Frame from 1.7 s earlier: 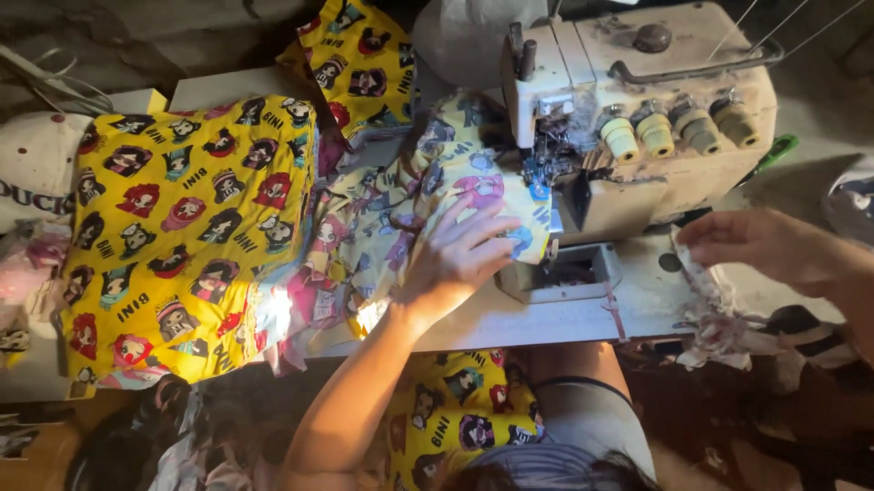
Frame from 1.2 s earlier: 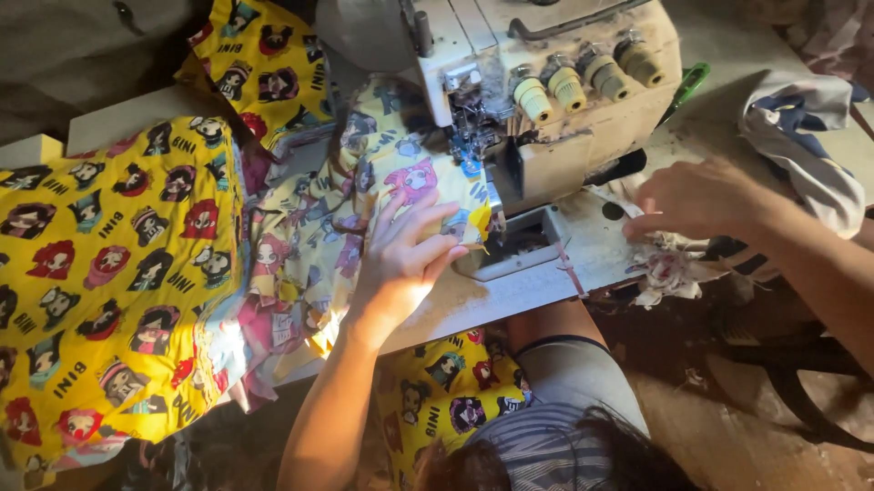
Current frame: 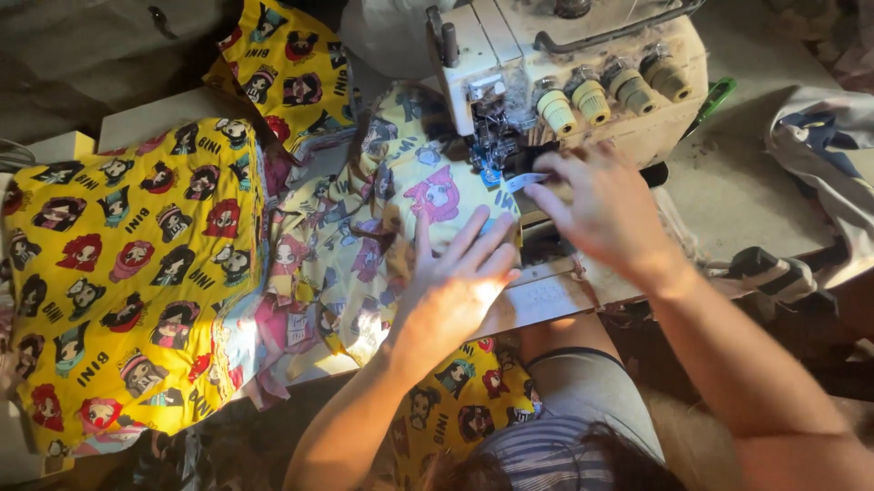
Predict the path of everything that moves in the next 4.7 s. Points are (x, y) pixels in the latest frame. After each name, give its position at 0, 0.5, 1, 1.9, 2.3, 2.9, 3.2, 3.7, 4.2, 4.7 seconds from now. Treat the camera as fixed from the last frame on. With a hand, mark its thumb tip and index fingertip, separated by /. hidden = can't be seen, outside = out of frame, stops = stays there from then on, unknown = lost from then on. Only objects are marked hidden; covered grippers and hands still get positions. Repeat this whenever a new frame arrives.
inside-out yellow printed garment: (382, 218) (383, 205) (381, 231) (533, 224) (506, 377) (403, 395) (392, 392) (471, 337) (471, 308) (407, 283)
white label tape: (530, 180) (628, 214) stops
left hand: (518, 269)/(507, 262) (476, 185)/(439, 142) (407, 217)/(391, 228) (219, 208)/(201, 188) outside/(198, 430) (355, 270)/(347, 258) (340, 271)/(320, 248) (478, 216)/(464, 206) (447, 169)/(434, 140) (321, 249)/(317, 234)
right hand: (531, 184)/(544, 168) (502, 214)/(517, 238) (501, 210)/(508, 243) unknown

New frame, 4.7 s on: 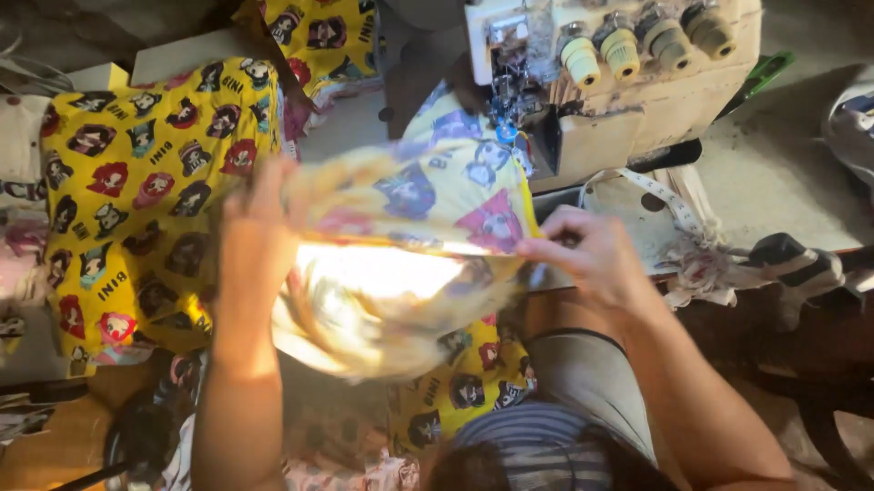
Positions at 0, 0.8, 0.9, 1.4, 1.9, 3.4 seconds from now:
inside-out yellow printed garment: (410, 239) (385, 233) (383, 230) (402, 225) (445, 223) (445, 262)
left hand: (329, 195)/(325, 180) (537, 201)/(516, 149) (535, 195)/(517, 149) (431, 117)/(425, 92) (415, 282)/(364, 231) (541, 286)/(521, 227)
right hand: (521, 245)/(533, 246) (512, 248)/(524, 244) (509, 256)/(525, 267) (499, 261)/(521, 283) (553, 310)/(560, 335) (596, 178)/(610, 206)

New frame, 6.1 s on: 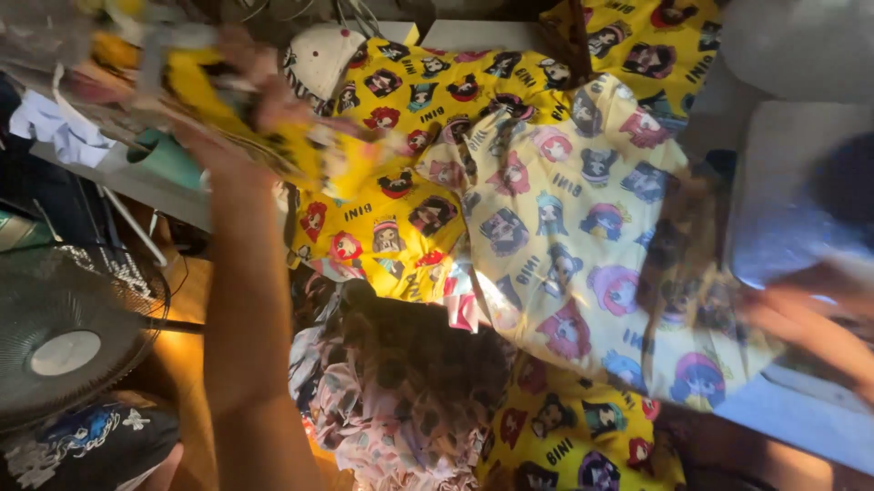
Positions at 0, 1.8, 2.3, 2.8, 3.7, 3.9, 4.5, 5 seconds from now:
yellow printed fabric band: hidden hidden hidden outside outside outside (728, 344) (685, 333)
bunch of yellow printed fabric strips: (266, 123) hidden hidden outside outside stops
bunch of pink and blue fabric strips: (96, 68) hidden hidden hidden hidden hidden hidden (380, 217)

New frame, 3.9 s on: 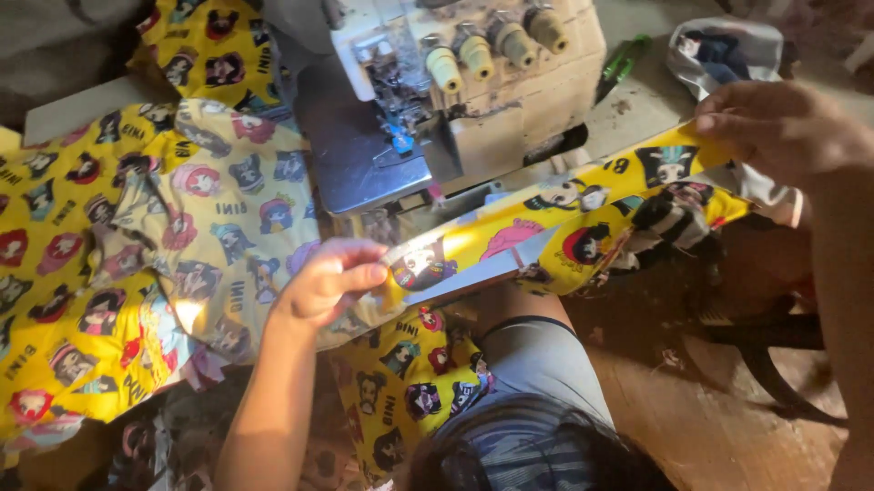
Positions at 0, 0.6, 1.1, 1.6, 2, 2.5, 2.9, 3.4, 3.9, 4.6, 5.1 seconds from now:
inside-out yellow printed garment: (232, 225) (232, 225) (232, 225) (232, 225) (232, 225) (232, 225) (232, 225) (232, 225) (250, 253) (235, 372) (325, 272)
yellow printed fabric band: (546, 205) (400, 246) (379, 256) (401, 248) (391, 254) (409, 256) (381, 183) (343, 154) (493, 215) (378, 330) (459, 296)
left hand: (385, 278)/(397, 275) (280, 288)/(285, 286) (219, 310)/(225, 307) (301, 267)/(302, 256) (377, 228)/(348, 195) (374, 224)/(399, 238) (373, 162)/(337, 154) (317, 155)/(311, 149) (111, 145)/(117, 148) (83, 345)/(100, 333) (328, 171)/(330, 152)
right hand: (703, 130)/(693, 135) (611, 139)/(615, 140) (509, 186)/(521, 181) (471, 209)/(488, 169) (394, 240)/(401, 199) (414, 250)/(420, 170) (413, 178)/(445, 127) (414, 175)/(440, 208) (508, 167)/(508, 191) (359, 479)/(374, 456) (431, 275)/(434, 263)

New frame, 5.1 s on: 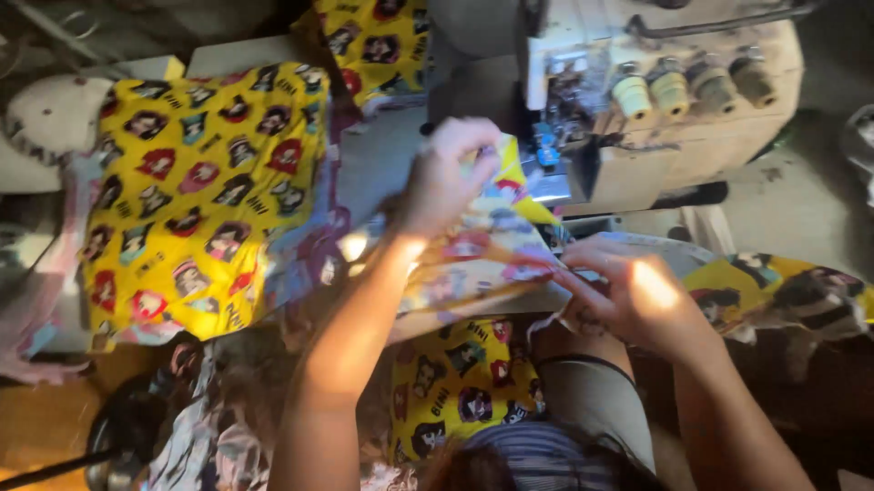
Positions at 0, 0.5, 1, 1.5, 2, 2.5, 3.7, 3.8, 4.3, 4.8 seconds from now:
inside-out yellow printed garment: (471, 252) (493, 251) (509, 240) (499, 237) (504, 212) (504, 212) (480, 264) (481, 266) (476, 260) (482, 264)
yellow printed fabric band: (580, 311) (627, 309) (629, 256) (618, 262) (585, 247) (592, 338) (536, 209) (539, 221) (524, 197) (521, 201)
left hand: (477, 160)/(487, 142) (492, 192)/(507, 186) (487, 151)/(487, 152) (485, 163)/(505, 158) (566, 251)/(565, 241) (512, 289)/(522, 294) (525, 163)/(511, 164) (529, 161)/(514, 162) (511, 211)/(514, 179) (494, 213)/(499, 133)
right hand: (557, 283)/(561, 273) (601, 258)/(602, 258) (605, 247)/(610, 254) (590, 264)/(590, 261) (611, 248)/(624, 218) (660, 328)/(632, 316) (558, 213)/(564, 223) (566, 212)/(573, 227) (549, 183)/(566, 188) (566, 213)/(562, 210)

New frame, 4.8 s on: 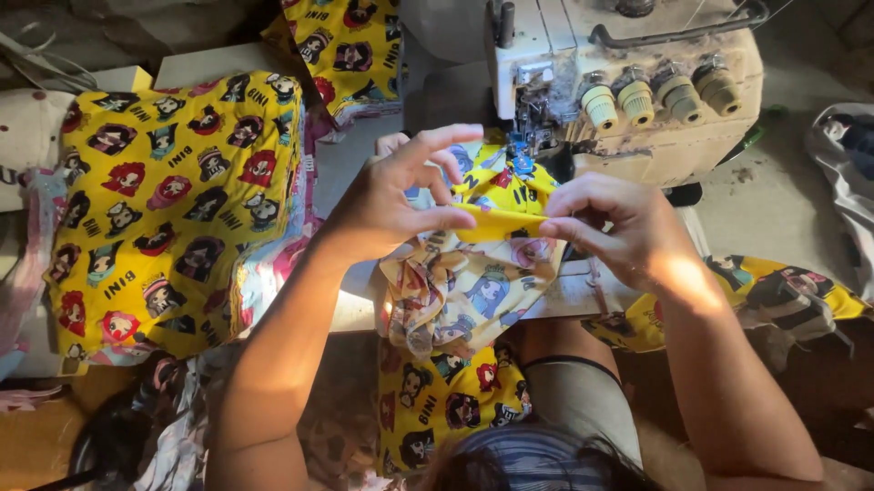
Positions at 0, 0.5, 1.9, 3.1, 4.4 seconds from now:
inside-out yellow printed garment: (464, 280) (469, 278) (475, 275) (472, 205) (497, 220)
left hand: (476, 225)/(477, 144) (477, 227)/(481, 172) (486, 283)/(460, 291) (496, 258)/(490, 220) (509, 268)/(486, 223)
right hand: (548, 222)/(545, 219) (565, 242)/(560, 198) (532, 257)/(519, 241) (564, 258)/(537, 252) (563, 250)/(545, 239)

